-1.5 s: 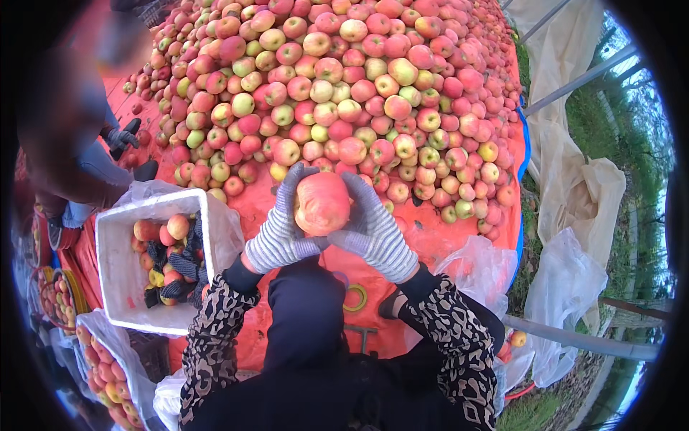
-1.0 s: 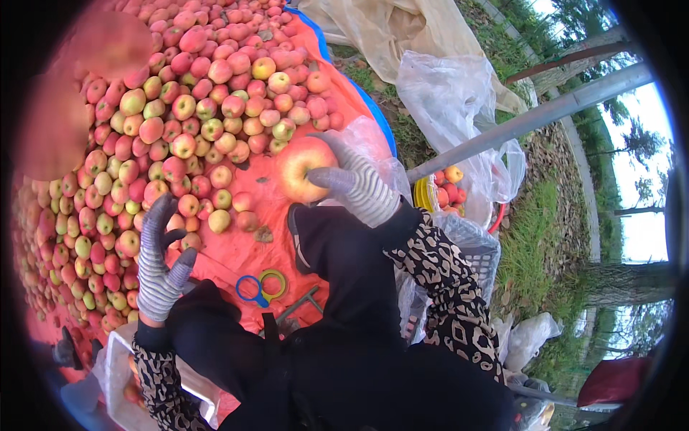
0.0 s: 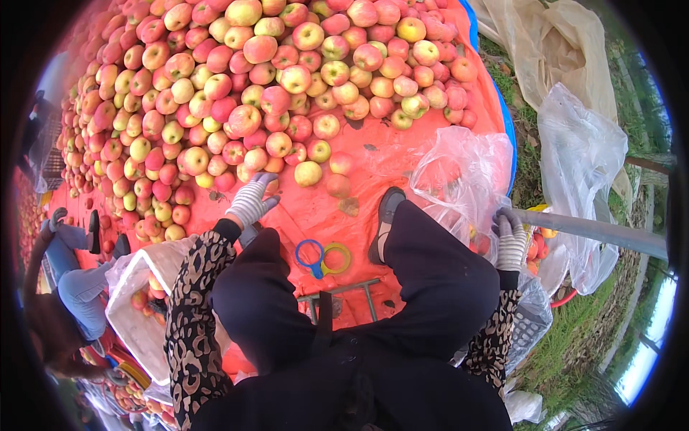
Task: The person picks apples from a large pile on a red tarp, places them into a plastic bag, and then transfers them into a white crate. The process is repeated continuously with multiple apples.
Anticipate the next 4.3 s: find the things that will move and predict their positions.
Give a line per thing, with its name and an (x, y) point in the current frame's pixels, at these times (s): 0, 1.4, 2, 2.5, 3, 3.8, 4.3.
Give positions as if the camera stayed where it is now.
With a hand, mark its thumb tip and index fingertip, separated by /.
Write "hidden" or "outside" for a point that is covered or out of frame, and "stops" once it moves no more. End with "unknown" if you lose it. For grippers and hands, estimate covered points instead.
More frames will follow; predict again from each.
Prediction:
small red-orange apple: (270, 184) (176, 308) hidden hidden hidden hidden hidden
pink and yellow apple: hidden hidden (261, 156) (268, 197) (328, 221) (334, 173) (330, 197)
yellow apple with pink blush: (244, 120) (244, 120) (244, 120) (244, 120) (201, 161) (304, 201) (306, 223)
left hand: (277, 201)/(274, 175) (184, 308)/(166, 309) (269, 168)/(260, 145) (250, 185)/(277, 186) (234, 174)/(220, 153) (250, 208)/(282, 192) (235, 164)/(228, 178)
right hand: (502, 218)/(499, 211) (363, 247)/(349, 232) (375, 250)/(365, 230) (354, 229)/(353, 192) (327, 234)/(327, 209) (367, 151)/(313, 160) (357, 178)/(307, 192)

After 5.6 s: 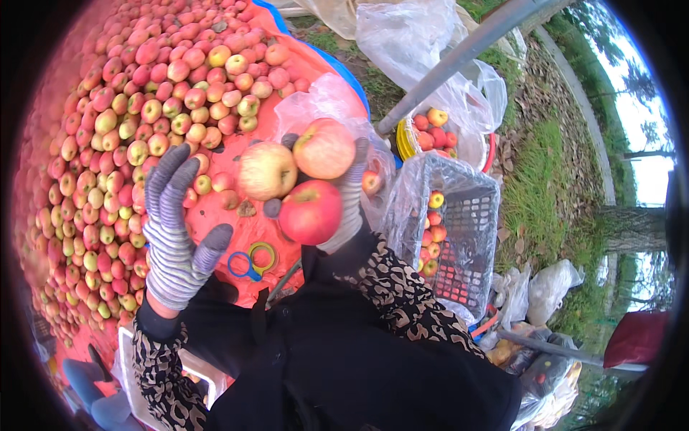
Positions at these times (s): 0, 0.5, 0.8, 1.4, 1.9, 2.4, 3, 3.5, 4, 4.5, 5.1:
pink and yellow apple: (324, 149) (452, 242) hidden hidden hidden hidden hidden hidden hidden hidden hidden
yellow apple with pink blush: (267, 170) (429, 268) hidden hidden hidden hidden hidden hidden hidden hidden hidden
deep red apple: (311, 211) (442, 259) hidden hidden hidden hidden hidden hidden hidden hidden hidden
red apple with yellow patch: (223, 182) (223, 182) (223, 182) (236, 179) (266, 168) (251, 161) (107, 275) (187, 383) (159, 380) stops
yellow-green apple with orange blush: (228, 199) (228, 199) (228, 199) (228, 199) (234, 193) (219, 166) (86, 256) (168, 387) (134, 280) (159, 244) (223, 174)
green apple: hidden hidden hidden hidden hidden hidden hidden hidden (216, 189) (177, 206) (236, 150)
left hand: (234, 228)/(195, 160) (175, 187)/(170, 177) (211, 199)/(201, 189) (230, 167)/(237, 171) (238, 209)/(229, 185) (202, 171)/(229, 159) (75, 274)/(90, 256) (162, 383)/(163, 393) (117, 293)/(136, 268) (170, 256)/(137, 235) (193, 239)/(178, 228)
right hand: (373, 144)/(297, 139) (424, 235)/(426, 244) (459, 198)/(460, 195) (269, 147)/(264, 146) (275, 150)/(262, 165) (257, 143)/(251, 155) (248, 162)/(235, 153) (211, 175)/(202, 160) (220, 198)/(212, 177) (183, 191)/(166, 213) (245, 144)/(220, 153)

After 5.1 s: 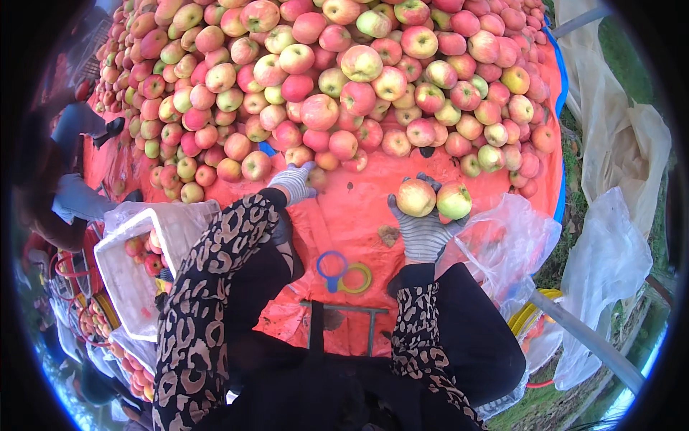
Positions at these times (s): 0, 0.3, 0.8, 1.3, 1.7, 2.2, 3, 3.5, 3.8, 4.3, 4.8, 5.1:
yellow-green apple with orange blush: (416, 198) (407, 196) (418, 201) (490, 346) (499, 398) (460, 381) (458, 361) (489, 365) hidden hidden hidden hidden
green apple: (453, 201) (445, 198) (464, 207) (539, 358) (509, 419) (473, 397) (475, 374) (497, 377) (497, 377) hidden hidden hidden
small yellow-orange apple: (317, 179) (315, 182) (360, 209) (411, 235) (477, 264) (465, 259) (467, 259) (479, 255) (469, 287) hidden hidden hidden
thin translucent plastic bag: (511, 246) (511, 246) (511, 246) (511, 246) (511, 246) (511, 246) (511, 246) (511, 246) (497, 267) (478, 263) (479, 258) (489, 259)
left hand: (315, 194)/(309, 163) (302, 174)/(320, 178) (340, 222)/(362, 173) (418, 224)/(422, 210) (491, 262)/(487, 244) (480, 252)/(467, 255) (473, 259)/(467, 258) (493, 249)/(477, 253) (481, 285)/(477, 276) (424, 263)/(439, 237) (425, 256)/(424, 252) (402, 233)/(408, 228)
right hand: (467, 212)/(438, 184) (465, 210)/(432, 182) (483, 234)/(448, 189) (544, 389)/(545, 342) outside/(519, 406) (473, 410)/(477, 386) (477, 384)/(476, 364) (486, 307)/(494, 305) (424, 288)/(425, 272) (491, 272)/(502, 268) (480, 250)/(504, 241) (522, 258)/(533, 253)

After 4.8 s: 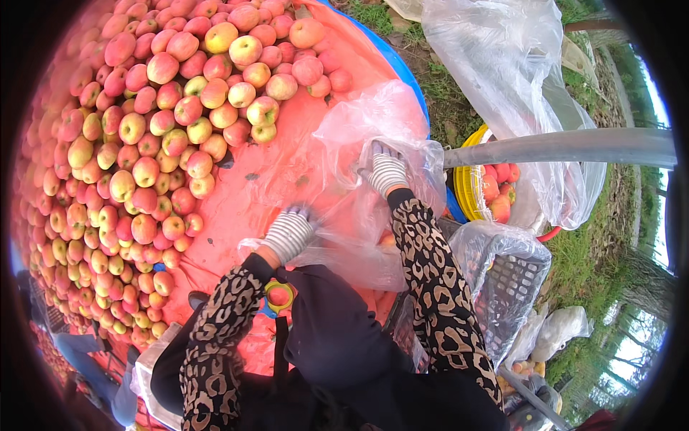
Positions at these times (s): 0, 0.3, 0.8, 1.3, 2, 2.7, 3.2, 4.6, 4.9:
yellow-green apple with pink blush: (263, 111) (263, 111) (263, 111) (267, 114) (228, 164) (214, 168) (193, 190) (104, 305) (113, 367)
orange-red apple: (282, 86) (282, 86) (282, 86) (282, 86) (251, 129) (254, 158) (204, 216) (142, 353) (158, 406)
red apple with green patch: hidden hidden hidden hidden hidden hidden hidden (155, 110) (137, 338)
thin translucent plastic bag: (355, 183) (345, 184) (332, 175) (332, 175) (332, 175) (332, 175) (370, 200) (338, 176) (338, 176)
left hand: (306, 232)/(305, 229) (243, 248)/(245, 239) (277, 221)/(283, 203) (222, 207)/(219, 191) (214, 166)/(228, 156) (199, 177)/(227, 158) (179, 202)/(207, 183) (103, 312)/(119, 275) (115, 387)/(114, 349)
right hand: (360, 172)/(377, 141) (402, 139)/(414, 121) (318, 182)/(320, 158) (265, 107)/(275, 107) (249, 133)/(253, 115) (275, 139)/(266, 134) (332, 213)/(332, 207) outside/(169, 43) (98, 331)/(108, 307)

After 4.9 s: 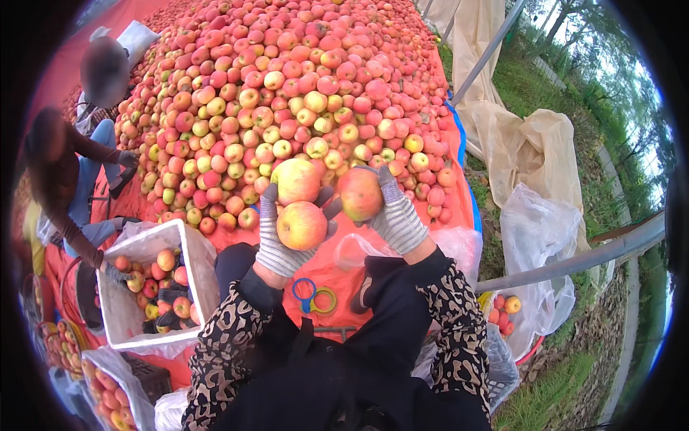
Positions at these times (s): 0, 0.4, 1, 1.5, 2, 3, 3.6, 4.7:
yellow-green apple with pink blush: (296, 181) (212, 214) (155, 293) (161, 303) hidden hidden hidden hidden
orange-red apple: (301, 225) (229, 257) (174, 306) hidden hidden hidden hidden hidden
red apple with green patch: (361, 194) (257, 219) (176, 277) (177, 302) hidden hidden hidden hidden
half-yellow half-red apple: hidden hidden hidden hidden hidden (282, 157) (357, 214) (365, 210)
left hand: (265, 185)/(312, 180) (184, 230)/(222, 211) (151, 308)/(161, 286) (155, 303)/(166, 300) (150, 247)/(138, 241) (291, 167)/(278, 147) (342, 183)/(350, 175) (226, 188)/(255, 194)
right hand: (385, 168)/(354, 172) (276, 206)/(269, 196) (246, 217)/(239, 219) (319, 193)/(312, 197) (337, 203)/(337, 194) (344, 244)/(341, 233) (364, 203)/(359, 202) (384, 194)/(356, 208)

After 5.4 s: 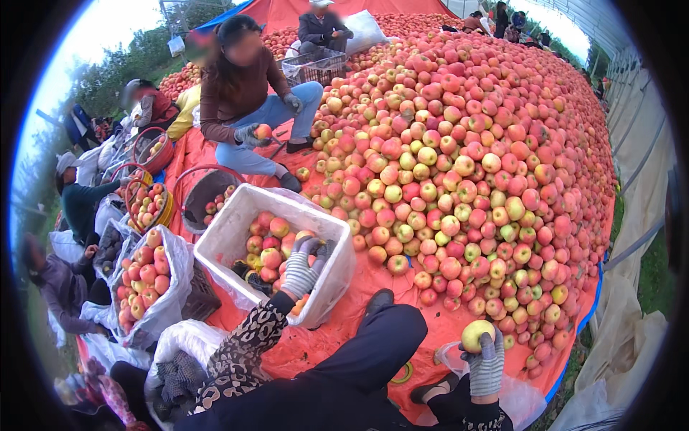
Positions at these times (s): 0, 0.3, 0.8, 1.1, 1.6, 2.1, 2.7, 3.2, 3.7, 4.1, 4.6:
half-yellow half-red apple: (478, 336) (480, 325) (468, 319) (471, 328) (471, 343) (487, 373) (493, 389) (495, 395) (521, 420) (451, 427) hidden
left hand: (321, 260)/(317, 240) (454, 318)/(458, 300) (446, 320)/(472, 298) (457, 344)/(474, 304) (462, 366)/(481, 321) (487, 361)/(501, 353) (481, 403)/(510, 372) (490, 398)/(510, 377) (483, 338)/(494, 324) (466, 310)/(473, 301) (464, 282)/(468, 276)
right hand: (488, 335)/(487, 326) (466, 335)/(498, 302) (453, 338)/(495, 300) (459, 346)/(496, 309) (451, 358)/(495, 326) (460, 381)/(510, 361) (469, 394)/(517, 381) (470, 398)/(518, 387) (509, 417)/(531, 418) (452, 422)/(451, 428) (477, 409)/(490, 409)

